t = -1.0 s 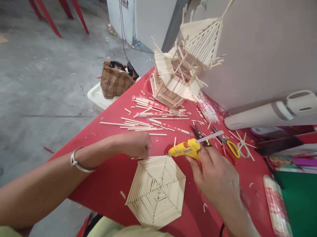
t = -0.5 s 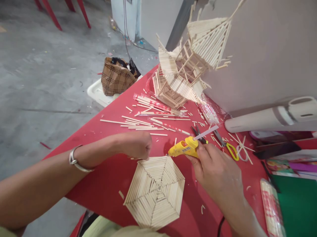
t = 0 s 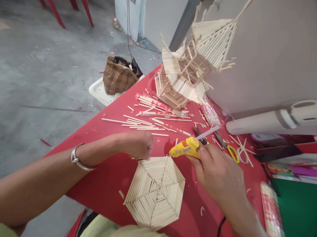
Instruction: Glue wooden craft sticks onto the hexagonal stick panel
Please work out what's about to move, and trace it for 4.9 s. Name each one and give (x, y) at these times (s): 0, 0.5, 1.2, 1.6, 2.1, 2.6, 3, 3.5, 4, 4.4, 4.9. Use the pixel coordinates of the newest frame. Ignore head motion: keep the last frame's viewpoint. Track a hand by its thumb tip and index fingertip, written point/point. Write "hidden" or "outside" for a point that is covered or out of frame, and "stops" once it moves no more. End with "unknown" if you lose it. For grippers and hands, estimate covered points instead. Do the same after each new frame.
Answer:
right hand: (192, 154)/(197, 147) (194, 154)/(198, 148) (192, 154)/(196, 148) (190, 153)/(197, 144) (194, 154)/(197, 145) (199, 153)/(199, 144) stops

